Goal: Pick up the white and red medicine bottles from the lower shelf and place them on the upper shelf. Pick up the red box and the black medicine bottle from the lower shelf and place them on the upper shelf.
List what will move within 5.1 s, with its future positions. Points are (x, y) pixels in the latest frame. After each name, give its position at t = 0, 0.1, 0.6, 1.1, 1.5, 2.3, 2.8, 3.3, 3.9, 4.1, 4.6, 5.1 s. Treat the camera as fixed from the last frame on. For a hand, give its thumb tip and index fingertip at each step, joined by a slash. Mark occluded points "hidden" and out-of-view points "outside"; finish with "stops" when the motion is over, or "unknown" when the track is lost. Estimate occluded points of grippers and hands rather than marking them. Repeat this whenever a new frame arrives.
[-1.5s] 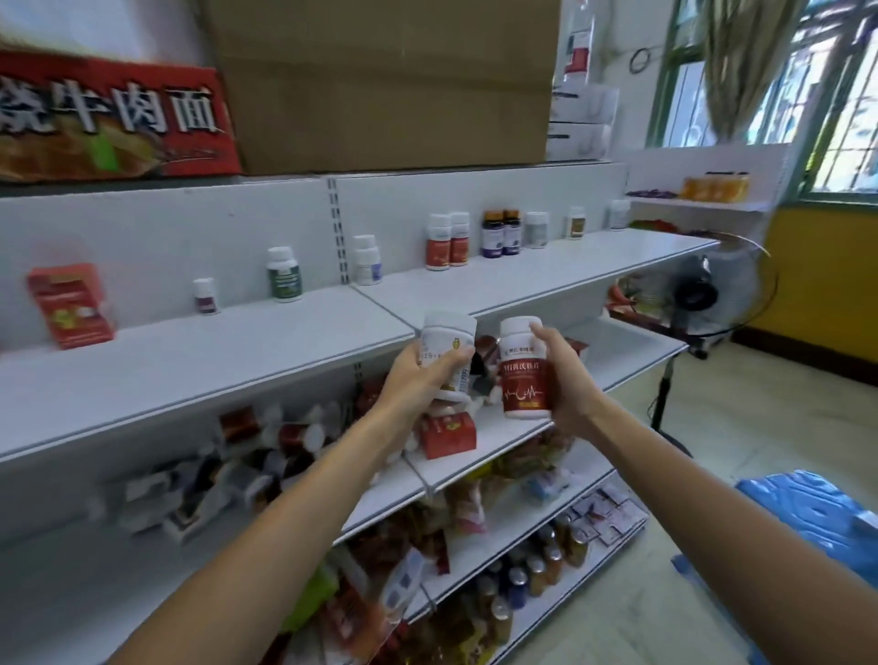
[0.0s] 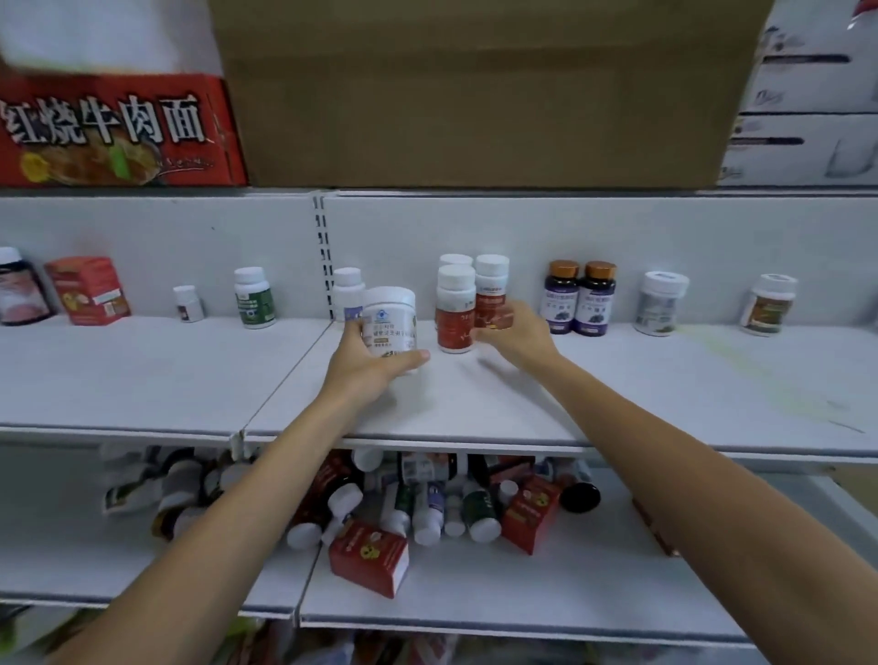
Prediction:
white medicine jar: (388, 322) (421, 321) (627, 352) (805, 345) (726, 320) (697, 314) stops
red medicine box: (531, 513) (531, 513) (531, 513) (531, 513) (531, 513) (531, 513) (531, 513) (531, 513) (542, 501) (539, 501) (546, 512) (544, 542)
black bottle with pink label: (576, 485) (576, 485) (576, 485) (576, 485) (576, 485) (576, 485) (576, 485) (576, 485) (576, 485) (573, 474) (596, 496) (606, 492)
left hand: (427, 349)/(384, 320) (455, 352)/(417, 319) (662, 392)/(637, 352) (873, 380)/(821, 356) (779, 390)/(750, 374) (758, 388)/(753, 379) (699, 527)/(698, 510) (564, 597)/(558, 571) (559, 519)/(530, 482) (544, 520)/(522, 486) (570, 531)/(524, 491) (550, 557)/(523, 512)
right hand: (473, 329)/(488, 312) (488, 321)/(501, 314) (670, 347)/(657, 345) (813, 357)/(825, 327) (737, 327)/(744, 299) (729, 353)/(737, 316) (808, 476)/(803, 440) (659, 557)/(657, 525) (571, 477)/(599, 464) (565, 476)/(583, 466) (594, 505)/(613, 500) (608, 509)/(607, 492)

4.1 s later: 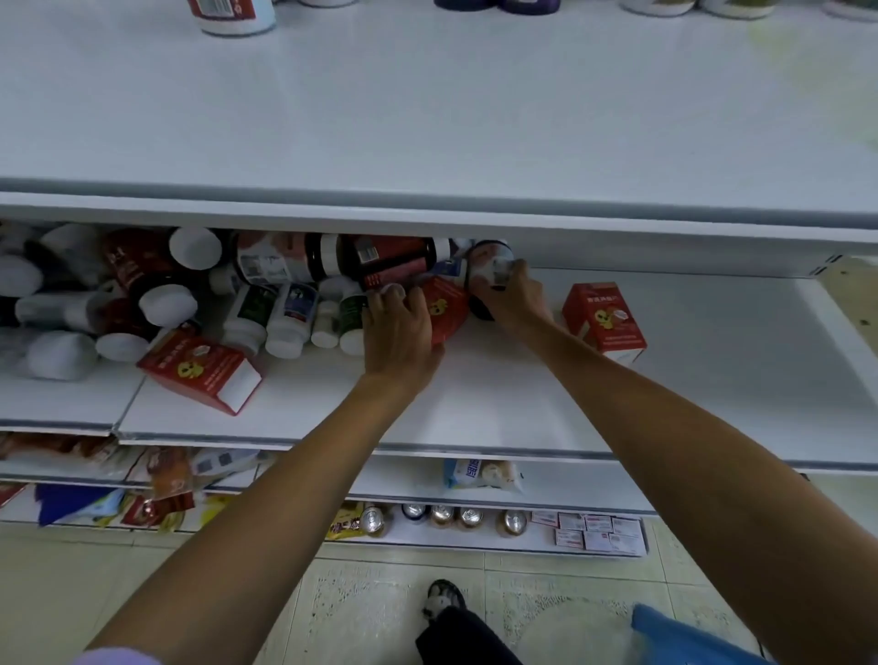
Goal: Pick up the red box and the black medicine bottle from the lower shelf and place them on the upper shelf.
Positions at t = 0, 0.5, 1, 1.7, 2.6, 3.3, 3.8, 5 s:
red medicine box: (442, 308) (444, 321) (427, 356) outside outside outside outside outside
black bottle with pink label: (490, 276) (510, 304) (515, 299) outside outside outside outside outside
left hand: (437, 331)/(413, 291) (460, 346)/(412, 297) (415, 379)/(393, 324) outside unknown
right hand: (476, 278)/(507, 266) (503, 315)/(533, 308) (511, 321)/(519, 299) outside unknown

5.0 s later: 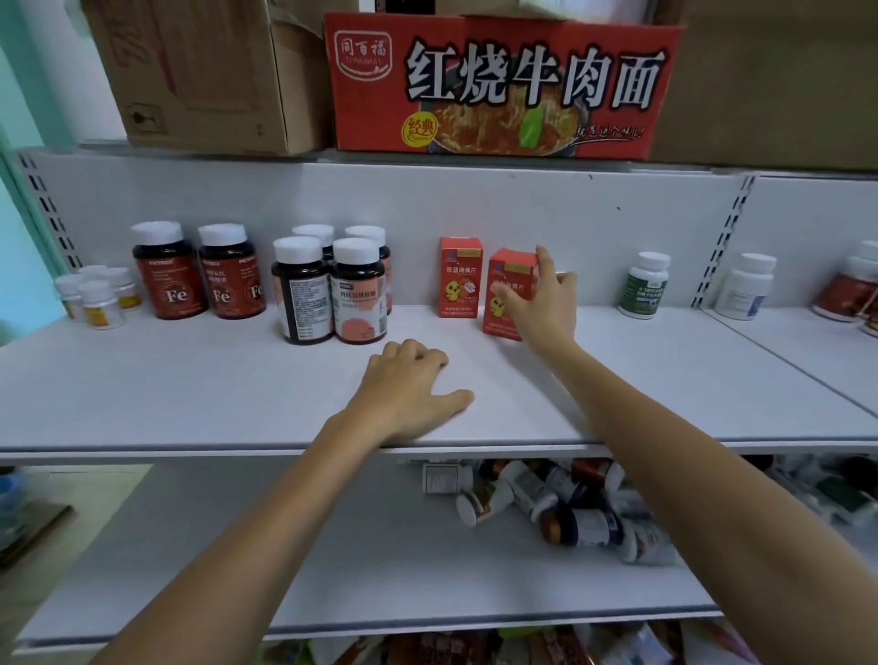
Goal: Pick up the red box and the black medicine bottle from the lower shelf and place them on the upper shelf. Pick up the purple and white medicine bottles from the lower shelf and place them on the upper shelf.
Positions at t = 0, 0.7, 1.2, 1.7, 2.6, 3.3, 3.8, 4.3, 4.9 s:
purple bottle with orange cap: (582, 527) (582, 527) (582, 527) (582, 527) (587, 528) (585, 558) (634, 592) (678, 573) (653, 592)
left hand: (469, 384)/(449, 349) (458, 381)/(463, 362) (539, 554)/(545, 523) outside/(613, 663) (580, 543)/(567, 505) (605, 577)/(572, 540) (653, 585)/(614, 555) (689, 550)/(663, 531) (656, 556)/(663, 549)
right hand: (497, 281)/(540, 245) (541, 335)/(565, 302) (684, 466)/(674, 425) (742, 650)/(731, 598) (722, 534)/(722, 507) (736, 527)/(722, 511) (753, 524)/(736, 509) (772, 501)/(750, 492) (724, 511)/(711, 511)

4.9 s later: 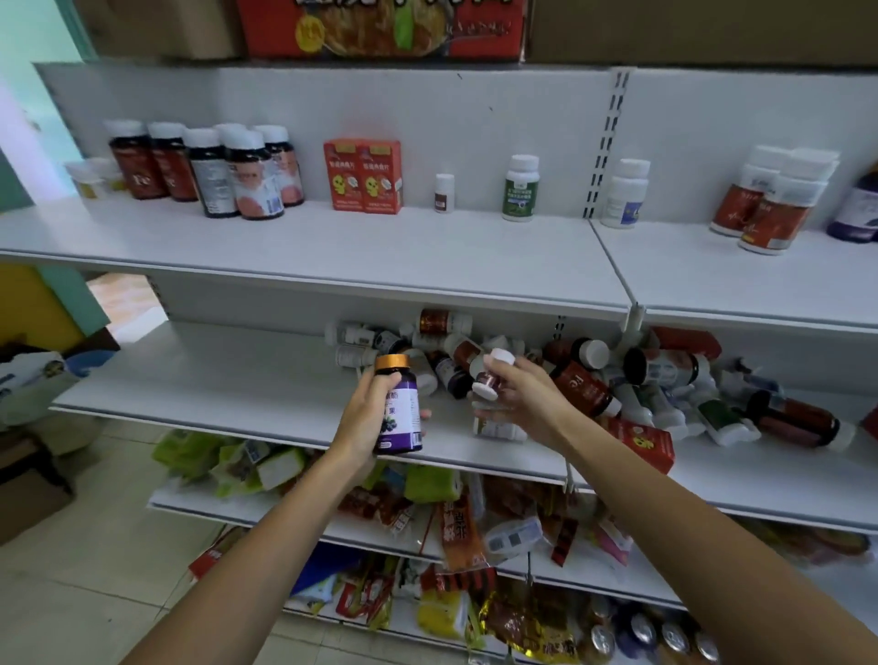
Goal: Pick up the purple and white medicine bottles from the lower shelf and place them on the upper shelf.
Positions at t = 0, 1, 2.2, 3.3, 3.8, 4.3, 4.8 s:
purple bottle with orange cap: (398, 404) (385, 214) (520, 209) outside outside outside outside
small white bottle with maroon label: (492, 374) (478, 211) (465, 196) stops
left hand: (399, 375)/(406, 373) (416, 199)/(399, 183) (545, 218)/(533, 193) outside outside outside outside
right hand: (478, 360)/(478, 363) (468, 221)/(469, 188) (578, 197)/(574, 203) outside outside outside outside

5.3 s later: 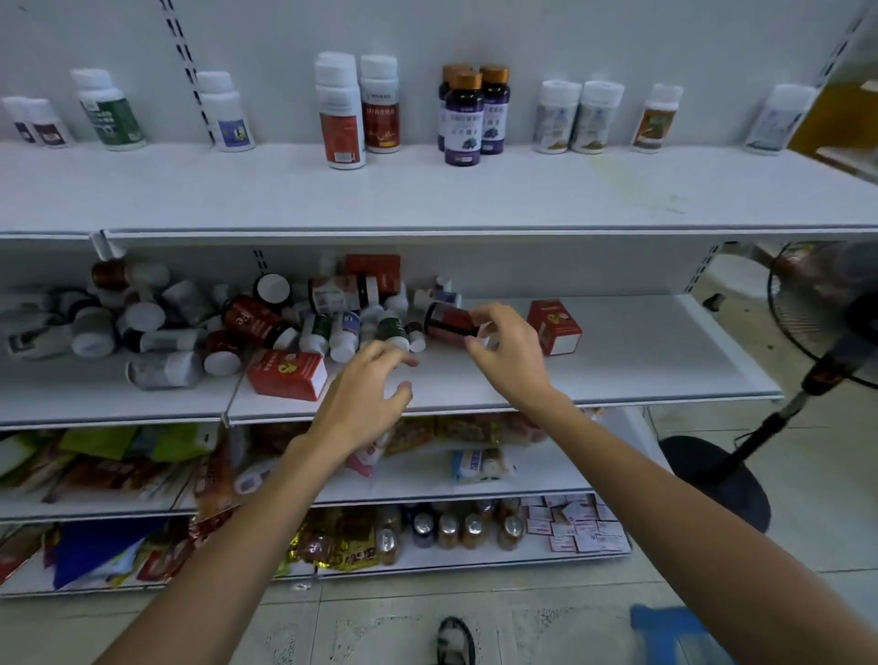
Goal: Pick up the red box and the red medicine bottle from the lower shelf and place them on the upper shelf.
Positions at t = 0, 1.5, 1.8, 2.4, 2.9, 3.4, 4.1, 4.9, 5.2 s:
red medicine box: (288, 374) (291, 365) (203, 384) outside outside outside outside outside outside
red Fe bottle with white cap: (453, 324) (400, 327) (296, 352) outside outside outside outside outside outside
left hand: (406, 379)/(416, 359) (324, 374)/(269, 333) (224, 397)/(130, 342) outside outside outside outside outside outside
right hand: (468, 336)/(470, 313) (408, 298)/(388, 308) (267, 329)/(273, 327) outside outside outside outside outside outside

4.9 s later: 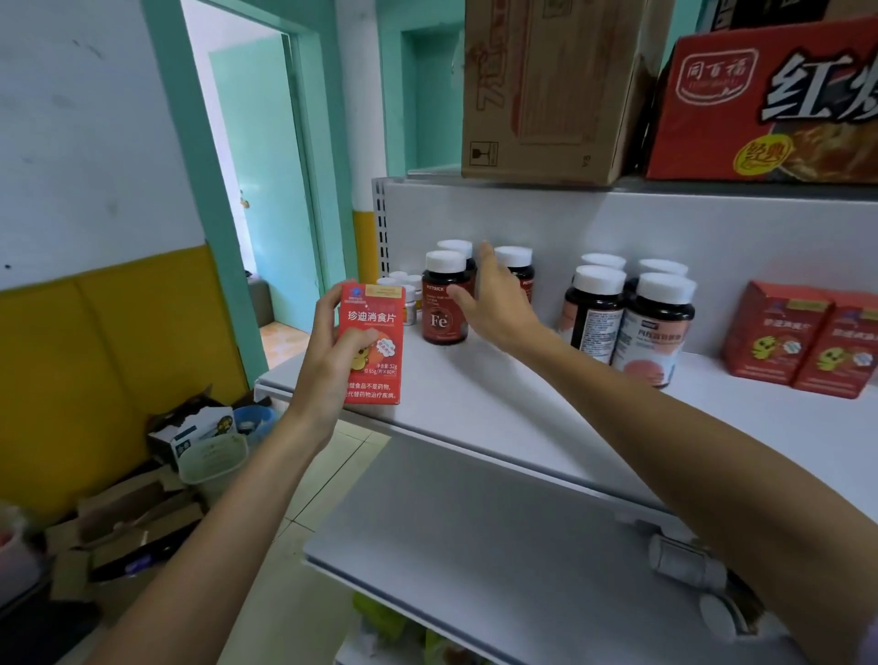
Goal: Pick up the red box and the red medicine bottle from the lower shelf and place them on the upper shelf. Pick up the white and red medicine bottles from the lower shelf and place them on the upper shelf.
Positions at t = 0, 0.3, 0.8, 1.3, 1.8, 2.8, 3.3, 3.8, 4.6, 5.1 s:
red medicine box: (370, 343) (496, 323) (822, 382) (784, 349) stops
white medicine jar: hidden hidden hidden hidden hidden outside outside outside outside (372, 528)
red Fe bottle with white cap: outside outside outside outside outside outside outside outside outside (518, 495)
left hand: (373, 322)/(352, 283) (503, 300)/(494, 283) (800, 466)/(779, 413) (796, 456)/(771, 425) outside outside outside outside outside (411, 598)/(362, 452)
right hand: (449, 283)/(474, 247) (486, 286)/(485, 264) (818, 354)/(838, 317) (790, 347)/(818, 292) outside outside outside outside outside (478, 465)/(515, 398)

